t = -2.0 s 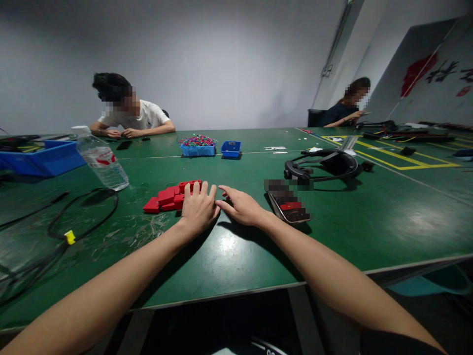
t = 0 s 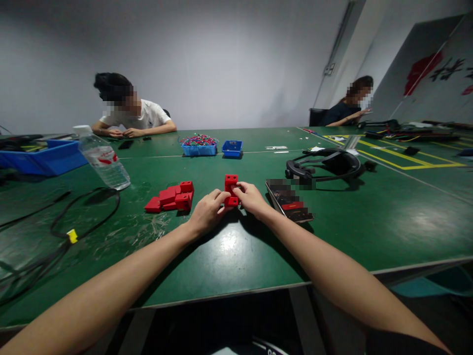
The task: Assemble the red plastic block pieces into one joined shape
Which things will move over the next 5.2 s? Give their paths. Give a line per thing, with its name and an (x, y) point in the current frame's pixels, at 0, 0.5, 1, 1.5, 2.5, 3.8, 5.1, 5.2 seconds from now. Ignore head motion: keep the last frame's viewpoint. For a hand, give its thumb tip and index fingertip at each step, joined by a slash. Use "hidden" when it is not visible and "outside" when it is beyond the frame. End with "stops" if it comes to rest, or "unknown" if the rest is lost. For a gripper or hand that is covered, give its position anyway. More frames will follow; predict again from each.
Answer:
left hand: (231, 206)/(231, 200) (223, 192)/(224, 201) (222, 193)/(226, 200) (222, 193)/(226, 201) (223, 193)/(227, 199) (222, 192)/(227, 199) (232, 203)/(231, 190) (233, 203)/(230, 190)

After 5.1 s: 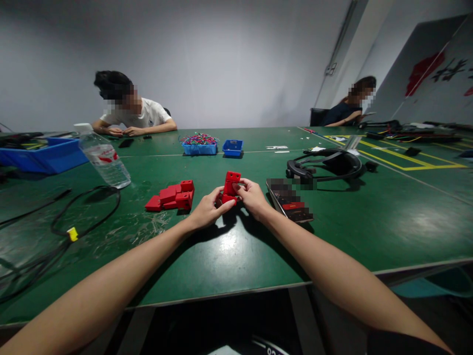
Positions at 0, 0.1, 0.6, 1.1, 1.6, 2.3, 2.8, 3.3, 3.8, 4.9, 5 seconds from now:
red U-shaped plastic block: (231, 188) (231, 188) (231, 186) (228, 184) (223, 189) (229, 199) (236, 195) (230, 189) (227, 193) stops
left hand: (233, 202)/(232, 189) (234, 203)/(231, 189) (231, 200)/(227, 187) (230, 198)/(218, 182) (221, 184)/(216, 184) (239, 216)/(230, 190) (237, 212)/(231, 188) (228, 199)/(226, 190) (228, 197)/(224, 185) (233, 202)/(226, 184) (229, 196)/(222, 183)
right hand: (232, 184)/(231, 182) (231, 184)/(230, 182) (232, 178)/(232, 176) (234, 178)/(231, 179) (231, 183)/(227, 191) (236, 183)/(232, 189) (241, 177)/(239, 182) (239, 179)/(239, 179) (236, 177)/(233, 186) (229, 186)/(231, 184) (230, 183)/(231, 183)

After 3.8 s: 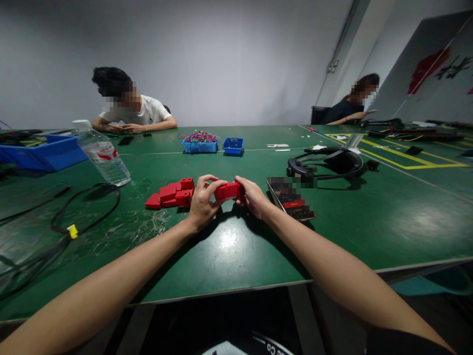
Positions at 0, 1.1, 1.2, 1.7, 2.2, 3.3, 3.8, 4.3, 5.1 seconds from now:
left hand: (228, 195)/(225, 183) (233, 200)/(226, 182) (230, 194)/(223, 181) (225, 186)/(222, 182) (223, 183)/(226, 188) (227, 191)/(214, 179) (234, 198)/(220, 200) (224, 191)/(220, 198) (168, 203)/(167, 189)
right hand: (237, 175)/(234, 184) (230, 184)/(232, 182) (231, 180)/(232, 181) (228, 184)/(233, 174) (221, 200)/(225, 175) (234, 188)/(238, 177) (230, 182)/(240, 173) (231, 184)/(235, 177) (230, 189)/(231, 180)

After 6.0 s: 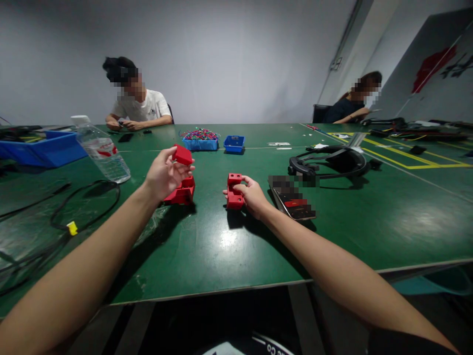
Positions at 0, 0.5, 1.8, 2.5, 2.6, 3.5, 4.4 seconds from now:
red U-shaped plastic block: (235, 191) (237, 190) (222, 187) (217, 193) (220, 193) (217, 190) (217, 190)
red plastic wedge block: (183, 156) (217, 191) hidden (238, 178) (239, 175) (243, 178) (238, 178)
left hand: (179, 150)/(188, 156) (219, 181)/(225, 187) (223, 194)/(229, 188) (221, 186)/(226, 187) (221, 186)/(227, 187) (218, 185)/(226, 186) (215, 186)/(226, 189)
right hand: (232, 187)/(234, 178) (233, 185)/(236, 177) (228, 187)/(221, 185) (239, 178)/(243, 171) (240, 174)/(242, 169) (248, 167)/(248, 172) (231, 179)/(239, 172)

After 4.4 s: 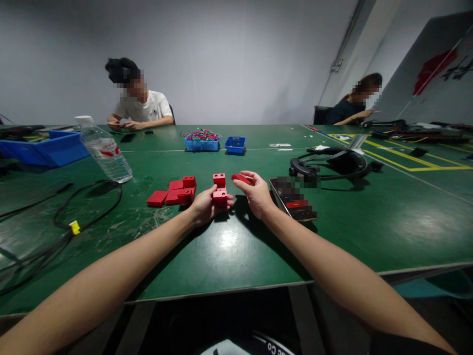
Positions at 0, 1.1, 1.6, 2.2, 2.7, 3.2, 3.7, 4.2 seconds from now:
left hand: (218, 187)/(229, 190) (218, 186)/(228, 188) (218, 186)/(228, 189) (217, 187)/(227, 190) (217, 186)/(228, 190) (217, 186)/(227, 189) (226, 185)/(230, 187) (233, 193)/(230, 183)
right hand: (234, 180)/(242, 173) (234, 181)/(241, 175) (248, 178)/(246, 175) (234, 188)/(239, 179) (233, 179)/(233, 178) (236, 190)/(230, 178) (241, 169)/(236, 183) (236, 178)/(230, 170)

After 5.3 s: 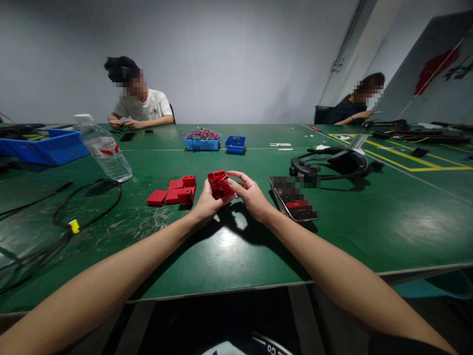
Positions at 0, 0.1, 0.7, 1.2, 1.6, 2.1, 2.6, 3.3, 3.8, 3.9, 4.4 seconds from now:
red U-shaped plastic block: (218, 186) (218, 186) (219, 186) (219, 187) (220, 187) (220, 191) (222, 194) (223, 198) stops
red plastic wedge block: (225, 184) (225, 184) (225, 185) (225, 186) (225, 186) (223, 189) (225, 192) stops
left hand: (236, 196)/(222, 178) (236, 195)/(222, 178) (236, 196)/(223, 178) (236, 195)/(224, 178) (236, 197)/(225, 179) (228, 184)/(226, 185) (217, 175)/(231, 182) (216, 173)/(217, 166) (167, 187)/(157, 190) (162, 197)/(159, 191) (160, 197)/(153, 193)
right hand: (228, 181)/(226, 174) (228, 181)/(227, 173) (227, 181)/(226, 175) (227, 182)/(225, 175) (229, 181)/(226, 175) (234, 176)/(229, 176) (216, 213)/(222, 174) (220, 220)/(222, 185) stops

